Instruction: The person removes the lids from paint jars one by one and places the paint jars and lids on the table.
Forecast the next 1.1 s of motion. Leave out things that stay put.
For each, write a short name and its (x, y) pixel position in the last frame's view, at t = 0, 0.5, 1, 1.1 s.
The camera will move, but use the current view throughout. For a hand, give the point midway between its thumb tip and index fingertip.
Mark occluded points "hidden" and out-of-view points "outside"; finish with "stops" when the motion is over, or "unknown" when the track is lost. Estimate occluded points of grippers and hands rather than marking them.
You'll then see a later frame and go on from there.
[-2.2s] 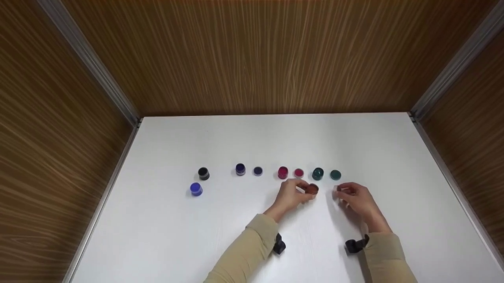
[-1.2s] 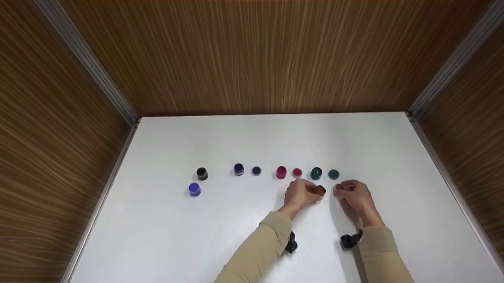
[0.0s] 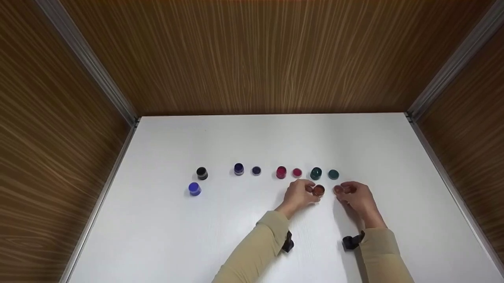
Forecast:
left hand: (321, 191) (319, 192) (299, 193) (294, 191)
right hand: (343, 187) (343, 187) (330, 189) (325, 189)

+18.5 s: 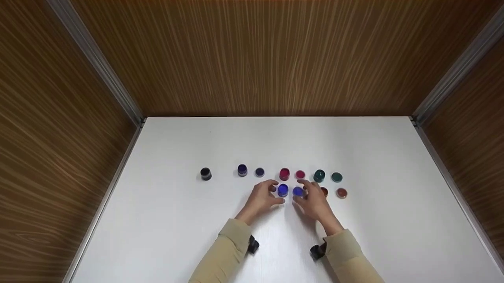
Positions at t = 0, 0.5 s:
left hand: (285, 190) (273, 191)
right hand: (300, 187) (293, 194)

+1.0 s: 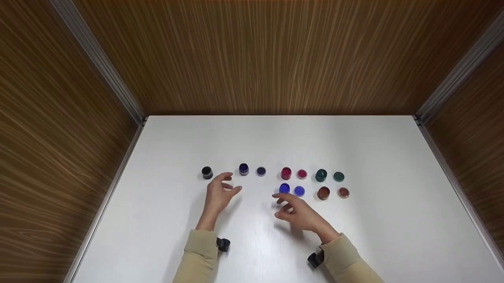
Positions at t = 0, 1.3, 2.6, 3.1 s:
black paint jar: (207, 173) (207, 172) (210, 173) (218, 173)
left hand: (241, 178) (212, 171) (216, 172) (224, 171)
right hand: (278, 203) (266, 189) stops

